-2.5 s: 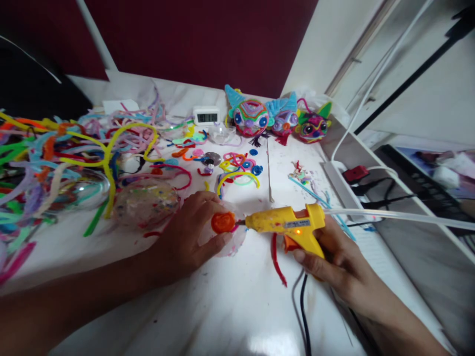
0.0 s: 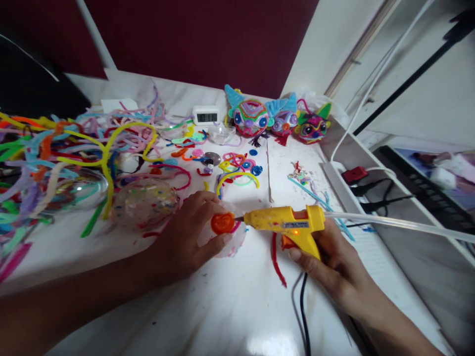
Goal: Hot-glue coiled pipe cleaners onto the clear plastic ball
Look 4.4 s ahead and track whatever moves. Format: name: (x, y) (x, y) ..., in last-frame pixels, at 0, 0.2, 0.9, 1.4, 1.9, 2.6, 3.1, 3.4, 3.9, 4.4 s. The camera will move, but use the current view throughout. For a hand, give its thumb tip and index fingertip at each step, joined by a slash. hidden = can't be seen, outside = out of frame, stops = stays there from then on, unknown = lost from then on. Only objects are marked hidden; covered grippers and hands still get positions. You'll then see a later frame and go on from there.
yellow hot glue gun: (290, 223) (289, 223) (296, 214) (295, 218) stops
pink pipe cleaner: (235, 227) (236, 227) (235, 228) (232, 230) (186, 276) (187, 275) (188, 271) (190, 268) (190, 267) (188, 265)
left hand: (227, 232)/(228, 219) (227, 233)/(228, 218) (225, 229)/(227, 221) (223, 230)/(228, 220) (223, 229)/(227, 220) (223, 230)/(233, 217) (225, 230)/(234, 218) (225, 232)/(233, 217) (216, 231)/(232, 220) (215, 232)/(228, 221)
right hand: (291, 248)/(292, 224) (289, 247)/(290, 221) (304, 219)/(309, 208) (248, 254)/(231, 236) (245, 252)/(232, 229) (246, 250)/(232, 229) (251, 247)/(229, 226) (249, 240)/(228, 229) (233, 223)/(228, 226) (233, 216)/(231, 227)

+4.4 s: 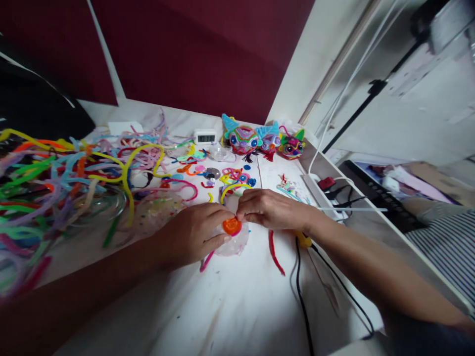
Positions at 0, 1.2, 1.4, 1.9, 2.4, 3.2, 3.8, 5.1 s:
pink pipe cleaner: (206, 261) (205, 259) (205, 258) (205, 258) (205, 257) (205, 257) (247, 258) (248, 247)
left hand: (227, 232)/(236, 223) (221, 231)/(236, 221) (222, 232)/(236, 220) (223, 230)/(235, 218) (223, 231)/(234, 220) (223, 233)/(235, 218) (230, 241)/(238, 224) (219, 240)/(235, 225)
right hand: (240, 218)/(239, 227) (238, 216)/(239, 216) (239, 215)/(239, 215) (240, 213)/(230, 209) (236, 211)/(233, 209) (219, 254)/(236, 203) (243, 256)/(237, 201) (240, 247)/(212, 197)

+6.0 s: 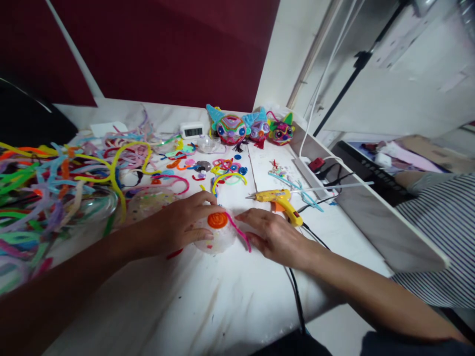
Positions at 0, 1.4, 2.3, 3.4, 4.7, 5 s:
yellow hot glue gun: (281, 200) (294, 177) (288, 228) (269, 224) (273, 232) (271, 226)
pink pipe cleaner: (240, 232) (242, 225) (243, 219) (232, 211) stops
left hand: (210, 230)/(226, 217) (212, 243)/(226, 213) (215, 242)/(225, 210) stops
right hand: (248, 233)/(233, 222) (300, 201)/(304, 198) (280, 244)/(282, 233) (265, 241)/(262, 230) (269, 251)/(267, 241) (267, 242)/(264, 236)

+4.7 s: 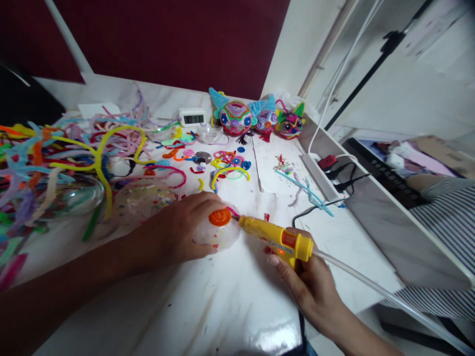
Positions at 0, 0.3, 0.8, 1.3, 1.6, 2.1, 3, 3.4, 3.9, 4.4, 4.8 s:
yellow hot glue gun: (280, 239) (277, 233) (275, 233) (278, 246) (277, 248) (276, 235) (275, 232) (279, 240) (279, 246) (277, 232) (273, 228)
pink pipe cleaner: (234, 212) (232, 210) (232, 209) (243, 217) (242, 218) (233, 211) (233, 209) (233, 212) (242, 217) (232, 211) (231, 209)
right hand: (273, 259)/(270, 247) (271, 249)/(267, 241) (269, 249)/(267, 239) (272, 267)/(271, 246) (272, 269)/(272, 248) (270, 254)/(266, 245) (269, 249)/(264, 240) (256, 257)/(264, 232) (274, 263)/(271, 254) (272, 249)/(269, 242) (267, 243)/(265, 240)

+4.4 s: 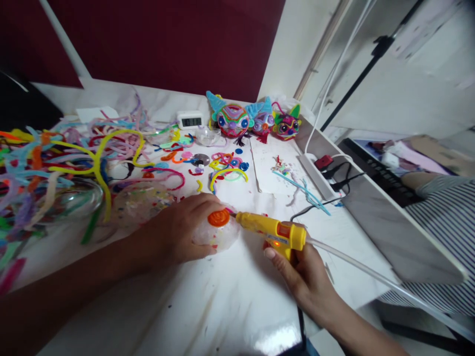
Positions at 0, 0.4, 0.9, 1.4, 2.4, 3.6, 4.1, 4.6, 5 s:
yellow hot glue gun: (275, 231) (271, 228) (277, 239) (276, 247) (272, 227) (305, 226) stops
pink pipe cleaner: (231, 212) (230, 209) (232, 213) (241, 218) (229, 209) (239, 222) (234, 227) (232, 226) (234, 232)
right hand: (270, 248)/(268, 241) (266, 243)/(263, 239) (271, 258)/(268, 252) (271, 265)/(267, 254) (265, 243)/(264, 237) (249, 229)/(239, 217) (241, 239)/(232, 232) (233, 243)/(230, 246) (237, 243)/(231, 245)

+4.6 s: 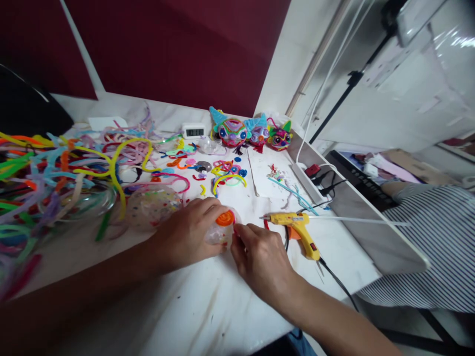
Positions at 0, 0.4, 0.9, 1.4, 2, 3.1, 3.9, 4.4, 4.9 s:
pink pipe cleaner: (235, 224) (236, 230) (239, 235) (240, 236) (240, 230) (240, 229) hidden hidden hidden
right hand: (235, 239)/(233, 242) (240, 239)/(234, 241) (239, 239)/(232, 241) (241, 247)/(232, 234) (246, 237)/(232, 231) (244, 237)/(236, 236) (245, 238)/(232, 231) unknown

